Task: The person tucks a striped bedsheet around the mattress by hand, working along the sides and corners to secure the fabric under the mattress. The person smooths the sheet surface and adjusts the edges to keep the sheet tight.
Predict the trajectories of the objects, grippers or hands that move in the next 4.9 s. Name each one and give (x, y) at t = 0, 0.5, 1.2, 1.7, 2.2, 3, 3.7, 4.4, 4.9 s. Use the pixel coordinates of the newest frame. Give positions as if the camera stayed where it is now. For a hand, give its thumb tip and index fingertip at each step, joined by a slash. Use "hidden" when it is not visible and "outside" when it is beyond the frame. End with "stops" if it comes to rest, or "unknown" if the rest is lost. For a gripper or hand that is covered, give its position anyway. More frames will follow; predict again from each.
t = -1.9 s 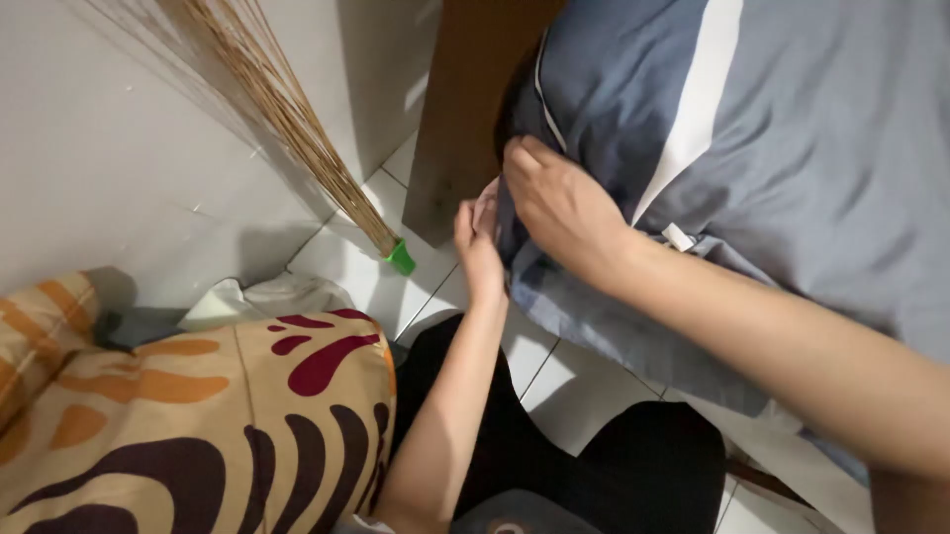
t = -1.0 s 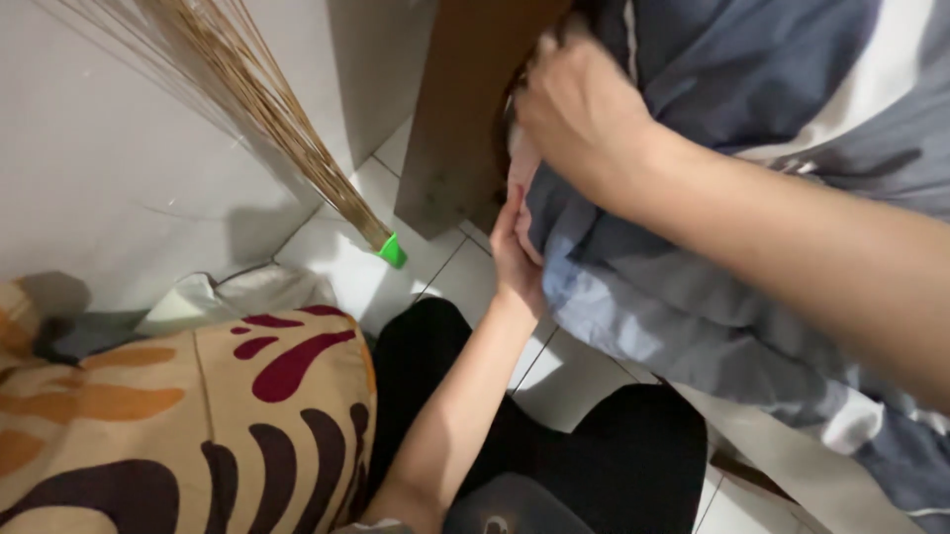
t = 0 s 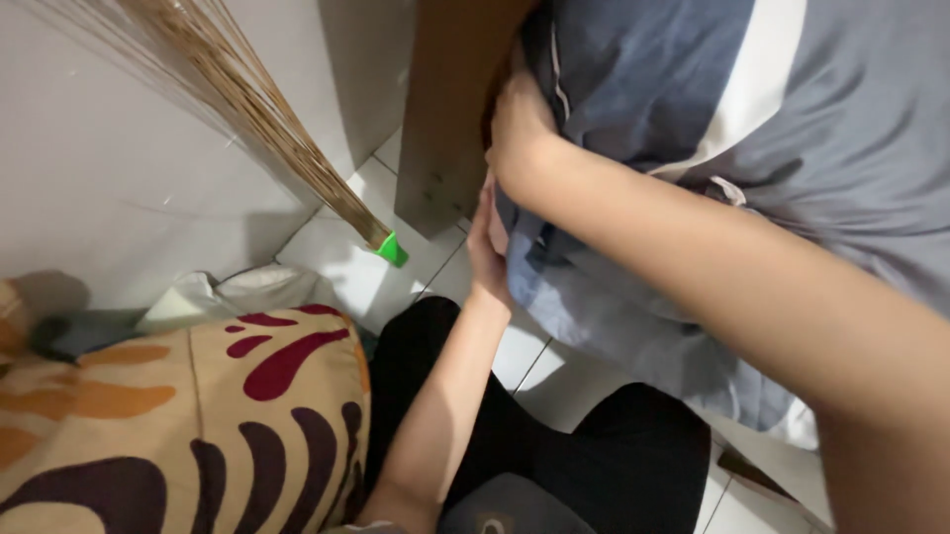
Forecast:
striped bedsheet: (757, 148) (749, 170) (763, 228) (761, 240) (730, 245) (744, 273) (729, 282) (725, 292) (705, 292)
left hand: (485, 191)/(508, 158) (485, 211)/(500, 194) (515, 260)/(502, 247) (509, 238)/(503, 216) (538, 279)/(506, 221) (500, 261)/(490, 250) (531, 291)/(543, 283) (529, 278)/(535, 275) (527, 301)/(528, 300)
right hand: (496, 167)/(495, 114) (524, 218)/(509, 159) (525, 350)/(513, 336) (598, 317)/(589, 298) (563, 295)/(538, 285) (619, 342)/(600, 325) (618, 355)/(594, 350) (612, 359)/(613, 344) (609, 352)/(605, 345)

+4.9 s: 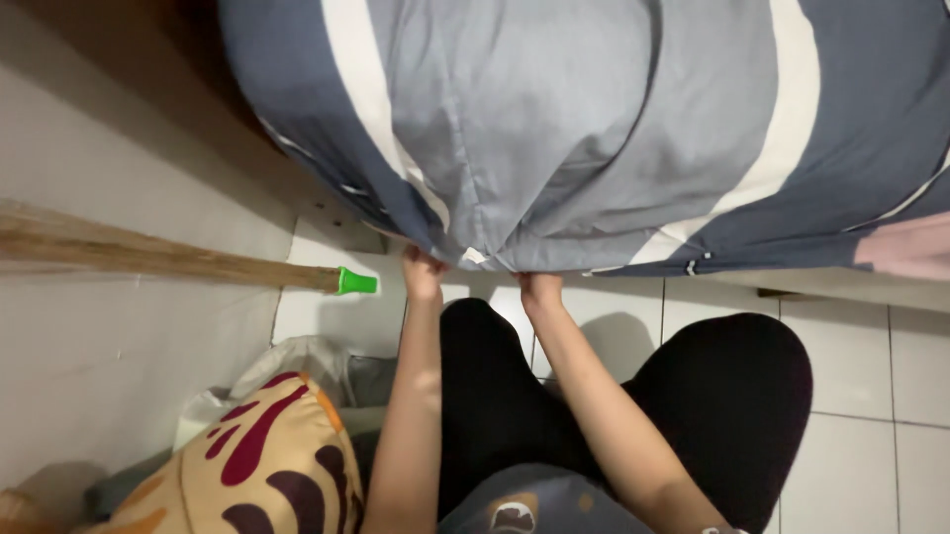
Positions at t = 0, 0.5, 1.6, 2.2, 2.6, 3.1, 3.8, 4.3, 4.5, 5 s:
striped bedsheet: (594, 133) (584, 132) (557, 113) (563, 103) (548, 100) (537, 88) (490, 69) (488, 62) (494, 63) (503, 68)
left hand: (429, 240)/(433, 238) (430, 243)/(441, 217) (369, 179)/(387, 156) (345, 196)/(341, 171) (327, 189)/(321, 160) (340, 187)/(328, 164) (280, 179)/(289, 154) (288, 170)/(284, 148) (280, 146)/(289, 123) (286, 132)/(305, 113)
right hand: (534, 243)/(530, 239) (547, 250)/(538, 240) (547, 190)/(517, 170) (556, 197)/(521, 176) (544, 192)/(510, 171) (396, 205)/(378, 184) (375, 155)/(337, 138) (376, 155)/(350, 145) (375, 157)/(349, 145) (373, 185)/(367, 161)

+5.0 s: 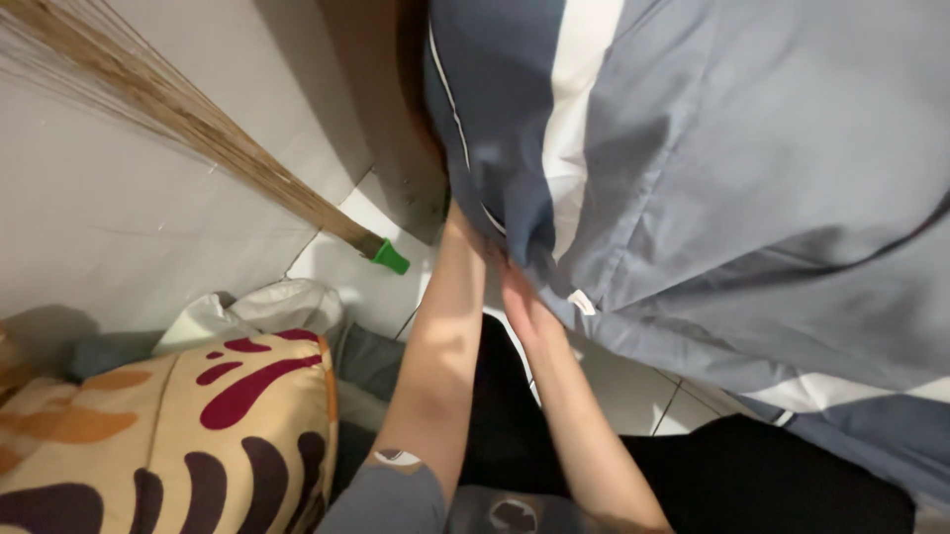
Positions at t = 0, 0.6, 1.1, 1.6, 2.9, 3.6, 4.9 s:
striped bedsheet: (705, 200) (677, 186) (665, 185) (671, 191) (687, 216) (725, 232) (862, 299)
left hand: (467, 168)/(487, 158) (428, 199)/(442, 176) (422, 196)/(456, 175) (457, 241)/(451, 225) (493, 246)/(491, 236) (498, 239)/(520, 222) (748, 387)/(748, 399)
right hand: (524, 250)/(526, 225) (507, 234)/(495, 212) (506, 203)/(475, 187) (493, 245)/(471, 230) (528, 262)/(513, 256) (592, 292)/(580, 275) (841, 424)/(818, 421)

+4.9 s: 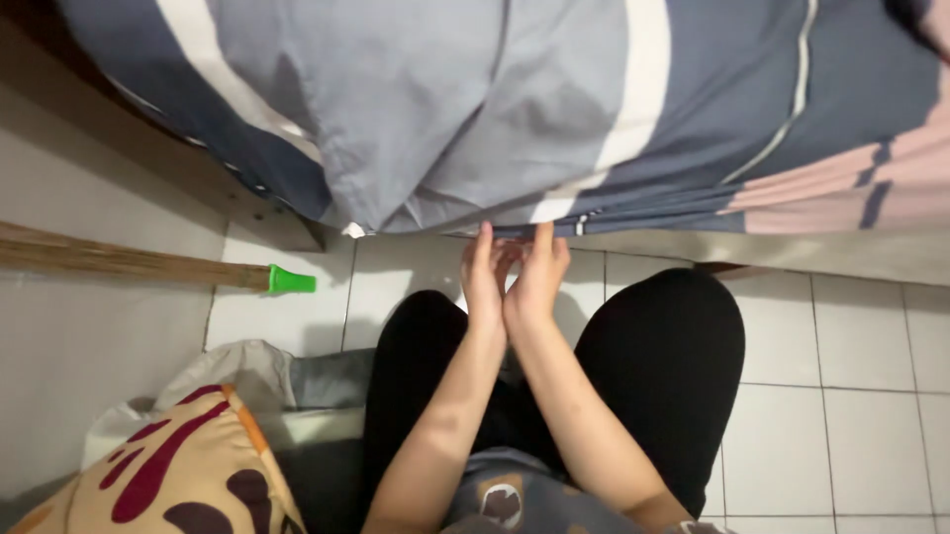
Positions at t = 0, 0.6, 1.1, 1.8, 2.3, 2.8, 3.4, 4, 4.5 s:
striped bedsheet: (520, 111) (521, 107) (521, 108) (581, 19) outside outside outside outside outside
left hand: (484, 228)/(496, 236) (503, 219)/(518, 206) (500, 225)/(535, 203) (553, 197)/(573, 172) (558, 204)/(577, 183) (541, 203)/(560, 179) (706, 209)/(720, 196) (675, 214)/(677, 198) (812, 209)/(794, 193)
right hand: (545, 220)/(536, 226) (565, 237)/(563, 237) (680, 188)/(660, 162) (668, 210)/(673, 183) (709, 211)/(687, 185) (700, 207)/(689, 189) (864, 189)/(798, 170) (819, 213)/(783, 199) outside/(889, 168)

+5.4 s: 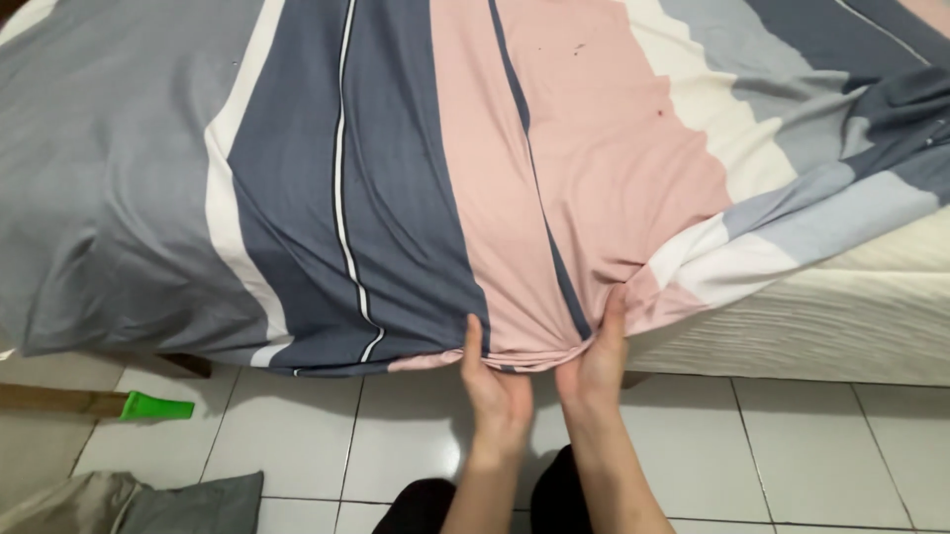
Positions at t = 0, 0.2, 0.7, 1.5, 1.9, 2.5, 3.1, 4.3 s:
striped bedsheet: (453, 171) (454, 163) (462, 185) (488, 204) (497, 213) (495, 206) (499, 206) (505, 206)
left hand: (468, 319)/(486, 294) (492, 321)/(512, 301) (463, 329)/(481, 308) (558, 332)/(575, 312) (550, 344)/(573, 320) (562, 316)/(585, 294) (591, 324)/(606, 311) (592, 307)/(617, 290)
right hand: (618, 295)/(601, 272) (601, 311)/(581, 294) (652, 316)/(658, 294) (695, 330)/(701, 299) (684, 371)/(686, 337) (701, 306)/(736, 286) (672, 345)/(670, 312) (695, 300)/(692, 280)

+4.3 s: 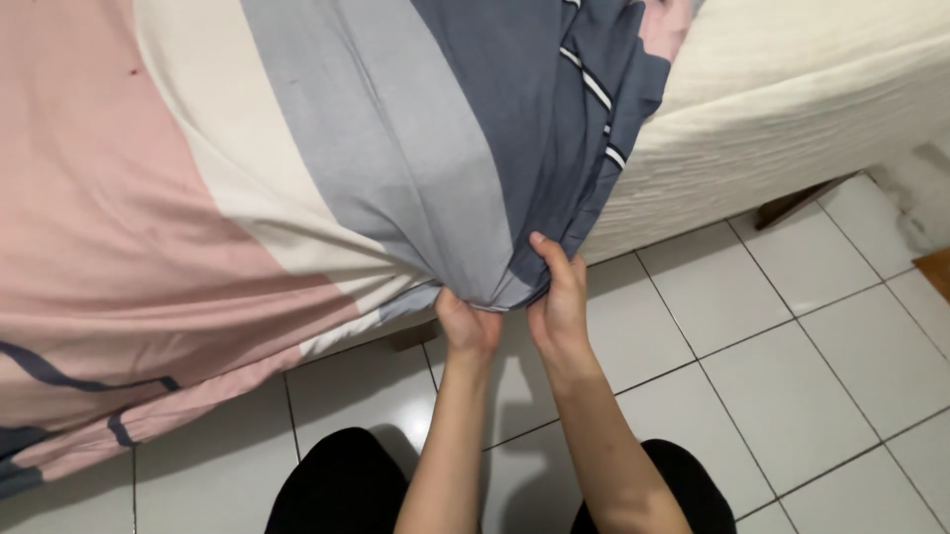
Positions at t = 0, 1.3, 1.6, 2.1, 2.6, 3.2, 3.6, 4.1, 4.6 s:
striped bedsheet: (312, 185) (240, 232) (251, 225) (281, 242) (317, 225) (308, 201) (332, 188) (331, 184) (313, 153)
left hand: (454, 266)/(474, 238) (382, 311)/(398, 284) (371, 329)/(403, 300) (493, 296)/(508, 270) (494, 309)/(513, 274) (482, 270)/(494, 247) (446, 283)/(459, 250) (492, 245)/(505, 224) (461, 245)/(471, 224)
right hand: (542, 234)/(537, 210) (485, 230)/(483, 203) (548, 250)/(551, 219) (567, 257)/(567, 223) (635, 205)/(626, 184) (578, 188)/(558, 168) (636, 169)/(626, 150) (558, 219)/(552, 199) (524, 224)/(515, 213)

